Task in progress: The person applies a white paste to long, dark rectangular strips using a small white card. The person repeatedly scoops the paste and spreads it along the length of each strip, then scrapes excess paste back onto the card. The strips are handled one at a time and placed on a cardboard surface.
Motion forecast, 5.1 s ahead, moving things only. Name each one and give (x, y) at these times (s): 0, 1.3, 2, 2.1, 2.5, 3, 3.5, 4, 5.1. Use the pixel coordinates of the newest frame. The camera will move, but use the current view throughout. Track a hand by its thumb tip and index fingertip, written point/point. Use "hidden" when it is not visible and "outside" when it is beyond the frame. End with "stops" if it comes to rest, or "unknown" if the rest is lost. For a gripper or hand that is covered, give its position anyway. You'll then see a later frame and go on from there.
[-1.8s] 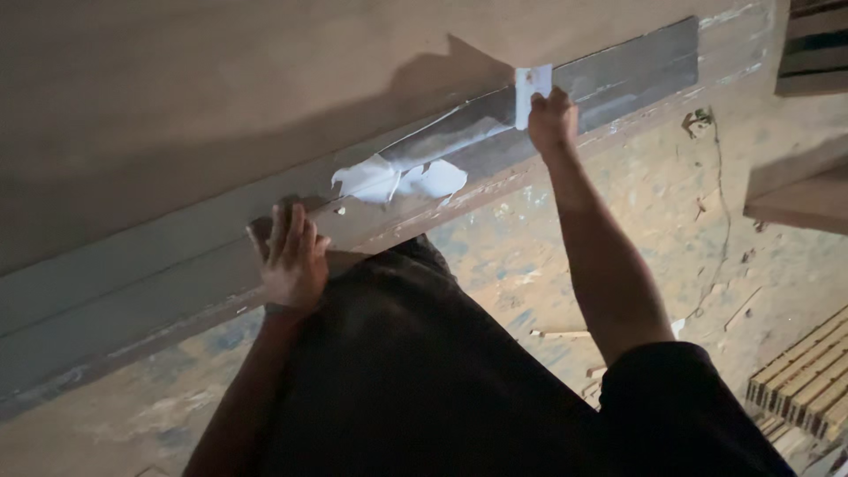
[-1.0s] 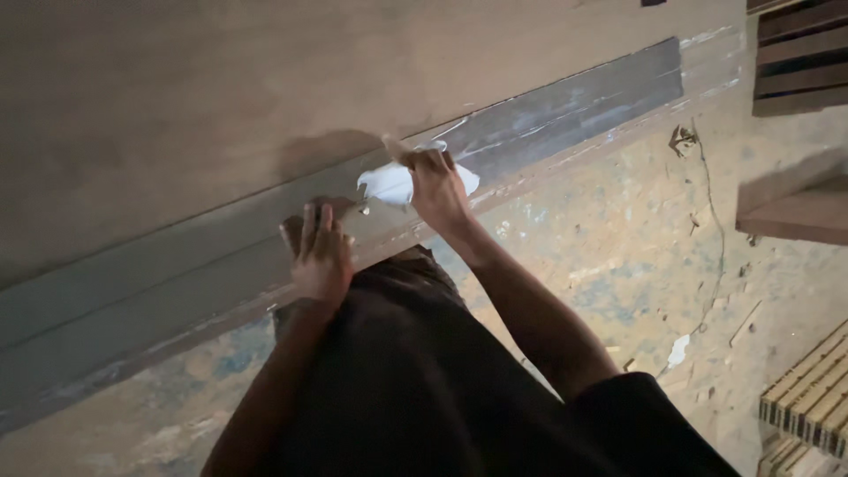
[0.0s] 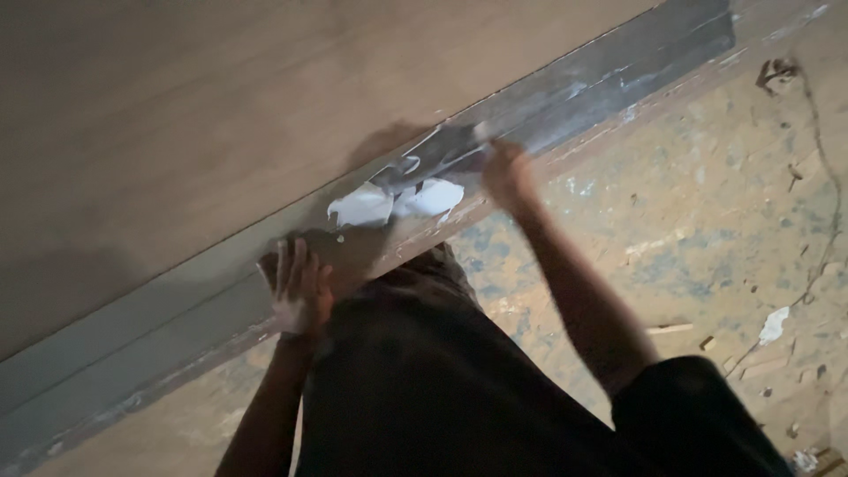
small white spreader card: (481, 140) (445, 133) (406, 224) (472, 180) (517, 146) (521, 147) (520, 148) (523, 146) (518, 152)
left hand: (327, 263)/(315, 256) (325, 266)/(311, 256) (307, 279)/(310, 256) (313, 294)/(299, 262) (262, 307)/(256, 289) (341, 267)/(342, 246) (317, 296)/(323, 284) (341, 277)/(339, 248) (138, 424)/(156, 402)
right hand: (493, 157)/(499, 142) (449, 153)/(451, 132) (425, 242)/(423, 232) (484, 202)/(487, 188) (522, 160)/(525, 154) (519, 166)/(520, 162) (524, 166)/(523, 160) (525, 165)/(526, 164) (514, 160)/(524, 153)

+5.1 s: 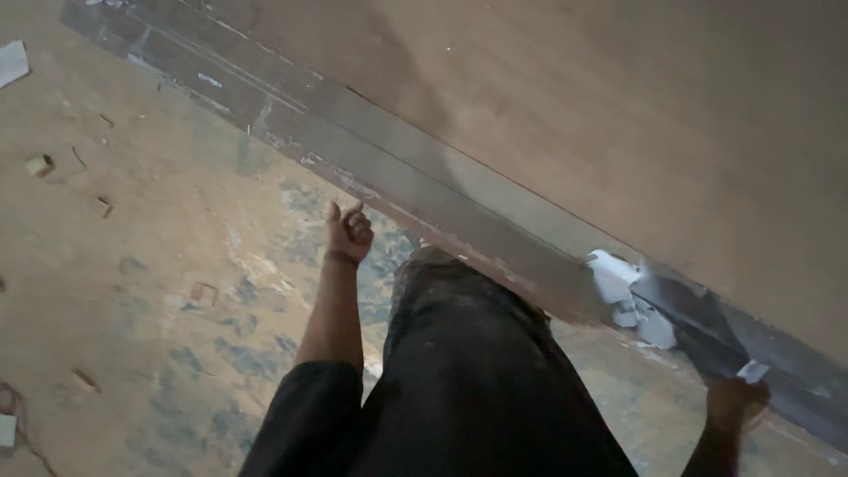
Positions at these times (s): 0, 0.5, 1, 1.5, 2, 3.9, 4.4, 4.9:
small white spreader card: (753, 372) (755, 372) (751, 374) (696, 338) (611, 288) (633, 237) (666, 233) (629, 215)
left hand: (331, 203)/(358, 207) (404, 274)/(403, 284) (475, 209)/(490, 197) (475, 200)/(492, 189) stops
right hand: (745, 374)/(752, 379) (742, 376)/(751, 384) (738, 376)/(754, 378) (687, 353)/(689, 351) (629, 304)/(640, 294) (636, 255)/(644, 254) (674, 240)/(679, 230) (640, 222)/(652, 218)

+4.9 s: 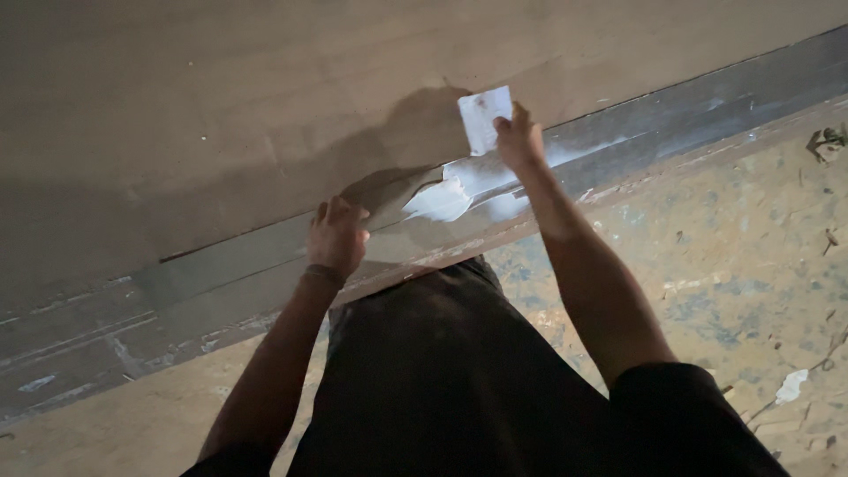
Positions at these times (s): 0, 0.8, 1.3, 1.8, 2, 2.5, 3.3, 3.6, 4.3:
small white spreader card: (485, 119) (579, 176) (615, 118) (503, 153) (516, 166) (667, 134) (548, 172) (424, 216) (515, 175)
right hand: (498, 118)/(503, 104) (599, 184)/(586, 181) (637, 126)/(631, 118) (515, 184)/(517, 157) (539, 181)/(530, 159) (683, 144)/(667, 137) (562, 194)/(551, 177) (452, 234)/(445, 218) (520, 198)/(528, 183)

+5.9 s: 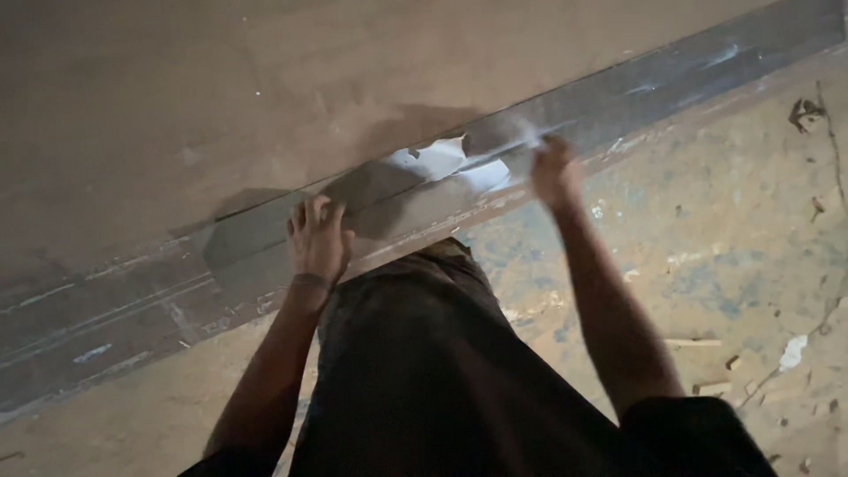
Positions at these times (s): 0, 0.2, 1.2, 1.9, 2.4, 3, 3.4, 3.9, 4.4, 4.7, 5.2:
small white spreader card: (527, 135) (532, 145) (433, 187) (404, 239) (504, 161) (366, 182) (420, 188) (594, 101) (567, 102) (513, 121) (369, 179)
left hand: (350, 234)/(343, 206) (349, 232)/(342, 206) (345, 231)/(340, 206) (343, 235)/(330, 205) (288, 262)/(283, 232) (262, 276)/(254, 245) (248, 281)/(236, 250) (255, 281)/(240, 246) (253, 280)/(239, 247) (251, 283)/(234, 250) (246, 282)/(228, 249)
right hand: (535, 153)/(534, 138) (537, 162)/(539, 146) (453, 203)/(446, 189) (435, 244)/(429, 228) (513, 179)/(512, 163) (362, 219)/(359, 202) (428, 206)/(431, 196) (600, 99)/(612, 82) (573, 112)/(580, 107) (517, 135)/(523, 132) (373, 195)/(380, 181)

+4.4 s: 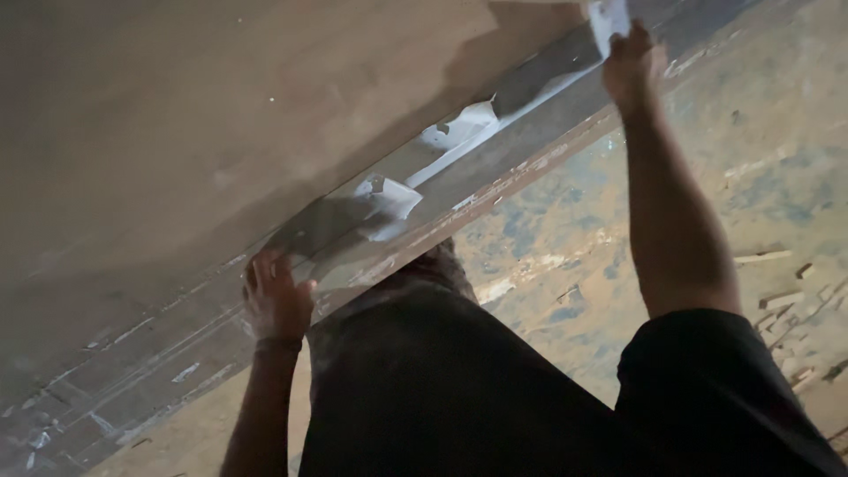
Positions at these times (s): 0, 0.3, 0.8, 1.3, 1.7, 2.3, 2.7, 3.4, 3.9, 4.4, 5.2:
small white spreader card: (608, 25) (548, 62) (401, 161) (321, 259) (440, 107) (422, 92) (392, 112) (334, 180) (317, 311) (483, 203) (380, 183)
left hand: (309, 284)/(289, 256) (308, 287)/(285, 259) (303, 287)/(280, 259) (291, 283)/(278, 261) (301, 295)/(273, 273) (303, 293)/(275, 271) (300, 294)/(274, 272) (293, 293)/(269, 271) (276, 296)/(249, 273) (279, 291)/(249, 264) (264, 289)/(249, 265)
right hand: (616, 36)/(625, 29) (554, 78)/(560, 73) (408, 177)/(412, 160) (344, 277)/(336, 255) (448, 120)/(445, 112) (431, 98)/(428, 89) (407, 116)/(409, 103) (346, 199)/(353, 180) (332, 336)/(325, 308) (487, 221)/(486, 211) (391, 205)/(390, 190)

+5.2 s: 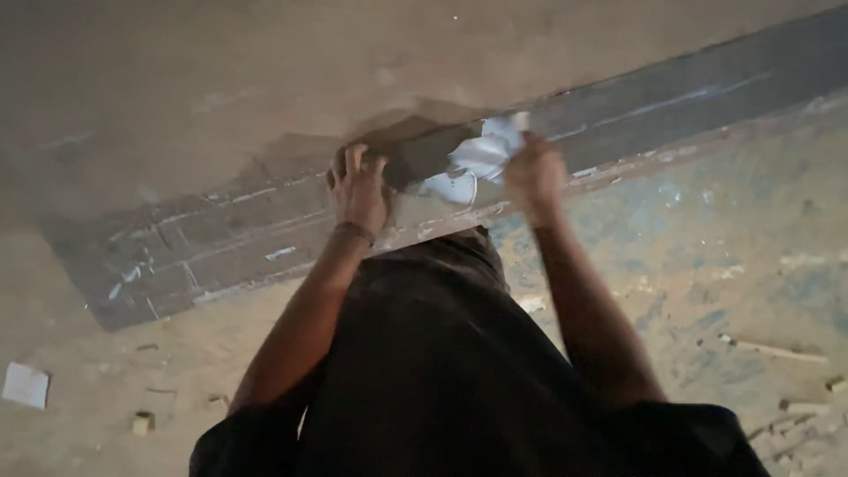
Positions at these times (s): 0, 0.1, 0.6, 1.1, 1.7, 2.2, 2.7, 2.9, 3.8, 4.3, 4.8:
small white spreader card: (515, 131) (465, 150) (451, 154) (430, 210) (427, 199) (499, 191) (565, 169) (608, 165) (615, 133) (438, 189) (400, 244)
right hand: (520, 155)/(521, 142) (477, 167)/(480, 151) (468, 168)/(470, 153) (453, 225)/(452, 210) (454, 221)/(449, 208) (511, 183)/(496, 188) (584, 176)/(562, 173) (647, 178)/(636, 174) (618, 148)/(614, 150) (448, 211)/(447, 197) (405, 266)/(413, 243)

